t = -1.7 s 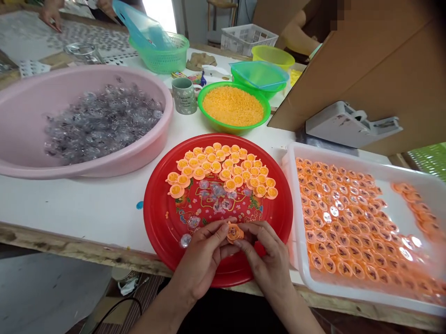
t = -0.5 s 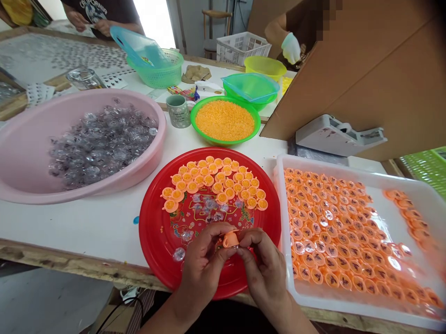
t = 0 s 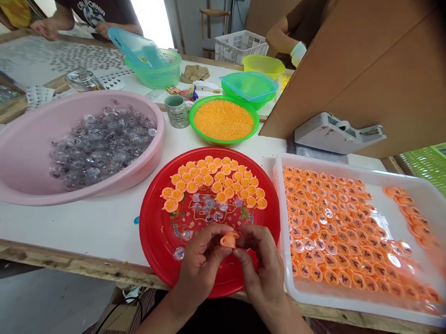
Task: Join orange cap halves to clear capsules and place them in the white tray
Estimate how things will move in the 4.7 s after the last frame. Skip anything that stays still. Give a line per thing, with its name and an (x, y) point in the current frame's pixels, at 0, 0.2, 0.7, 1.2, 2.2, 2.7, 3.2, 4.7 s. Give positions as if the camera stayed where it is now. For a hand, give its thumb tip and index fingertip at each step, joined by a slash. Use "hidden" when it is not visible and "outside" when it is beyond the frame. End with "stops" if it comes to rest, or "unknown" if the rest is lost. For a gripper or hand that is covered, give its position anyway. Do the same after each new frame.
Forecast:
orange cap half: (229, 240) (231, 236) (237, 243) (250, 251) hidden hidden hidden hidden
orange cap half: (222, 198) (222, 198) (222, 198) (222, 198) (222, 198) (228, 219) (228, 222) (194, 223)
left hand: (232, 245)/(233, 233) (233, 236)/(230, 228) (240, 250)/(237, 234) (246, 256)/(251, 245) (217, 202)/(219, 197) (215, 216)/(223, 208) (222, 221)/(229, 223) (196, 220)/(196, 217)
right hand: (241, 246)/(240, 232) (237, 245)/(236, 232) (247, 255)/(243, 236) (251, 259)/(252, 244) unknown

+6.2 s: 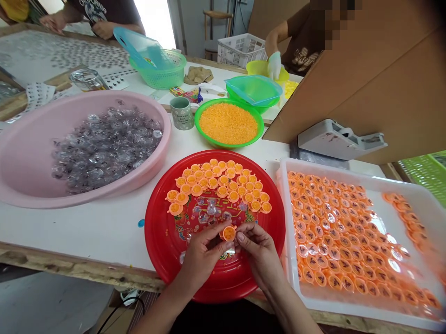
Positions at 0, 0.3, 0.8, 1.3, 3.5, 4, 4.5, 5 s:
orange cap half: (233, 197) (233, 197) (233, 197) (233, 197) (234, 203) (200, 237) (210, 244) (214, 241)
left hand: (232, 240)/(233, 221) (226, 235)/(233, 223) (233, 242)/(234, 231) (231, 241)/(230, 228) (232, 208)/(239, 205) (203, 243)/(205, 231) (212, 250)/(213, 240) (218, 248)/(217, 239)
right hand: (238, 234)/(240, 233) (235, 235)/(237, 234) (236, 238)/(237, 237) (235, 239)/(237, 240) (325, 247)/(321, 241) (226, 244)/(222, 237) (230, 246)/(222, 250) (226, 231)/(212, 228)

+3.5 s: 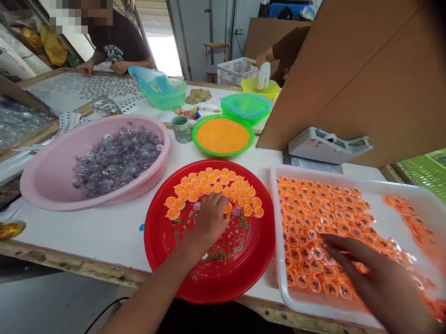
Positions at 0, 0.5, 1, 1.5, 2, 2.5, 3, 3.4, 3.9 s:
orange cap half: (227, 208) (191, 240) (199, 247) (203, 243) (193, 238) (198, 238) (214, 244) (216, 245) (218, 245)
clear plastic capsule: hidden hidden hidden hidden hidden (219, 238) (218, 245) stops
left hand: (223, 212)/(229, 209) (196, 244)/(198, 234) (204, 251)/(205, 242) (209, 250)/(209, 241) (201, 241)/(201, 231) (202, 242)/(203, 231) (215, 249)/(221, 234) (214, 245)/(223, 231) (216, 245)/(226, 234)
right hand: (305, 245)/(303, 240) (219, 248)/(214, 240) (222, 249)/(214, 252) (216, 232)/(203, 229) (227, 235)/(222, 230) (217, 239)/(223, 237) (219, 242)/(222, 240) (221, 242)/(220, 242) (222, 243)/(223, 243)

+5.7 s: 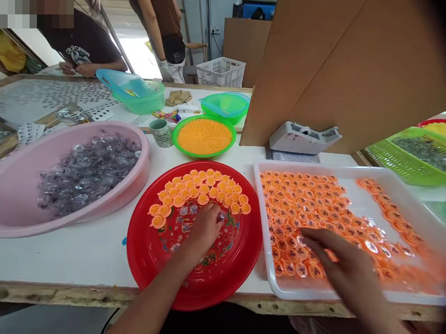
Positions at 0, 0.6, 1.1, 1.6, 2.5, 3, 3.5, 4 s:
orange cap half: (203, 199) hidden hidden (213, 227) (210, 243) (210, 245) (208, 248) (208, 251)
left hand: (221, 221)/(224, 221) (216, 199)/(214, 194) unknown
right hand: (287, 242)/(280, 236) (220, 246)/(214, 242) unknown

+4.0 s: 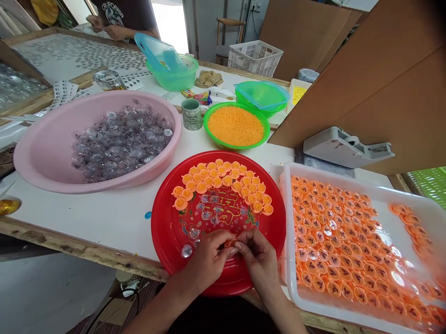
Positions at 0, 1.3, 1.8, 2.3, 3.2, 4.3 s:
orange cap half: (230, 243) hidden hidden (232, 233) (229, 238) (230, 239)

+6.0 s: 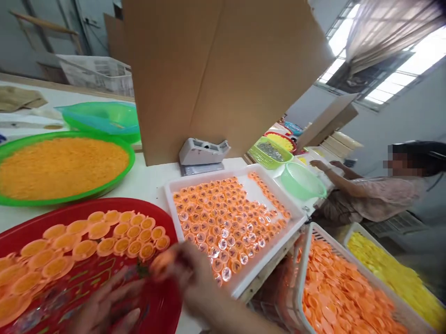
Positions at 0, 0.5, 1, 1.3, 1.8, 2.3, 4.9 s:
orange cap half: (147, 259) (147, 259) (147, 259) (134, 284) outside outside hidden
orange cap half: hidden hidden hidden hidden (108, 284) (108, 284) (129, 278)

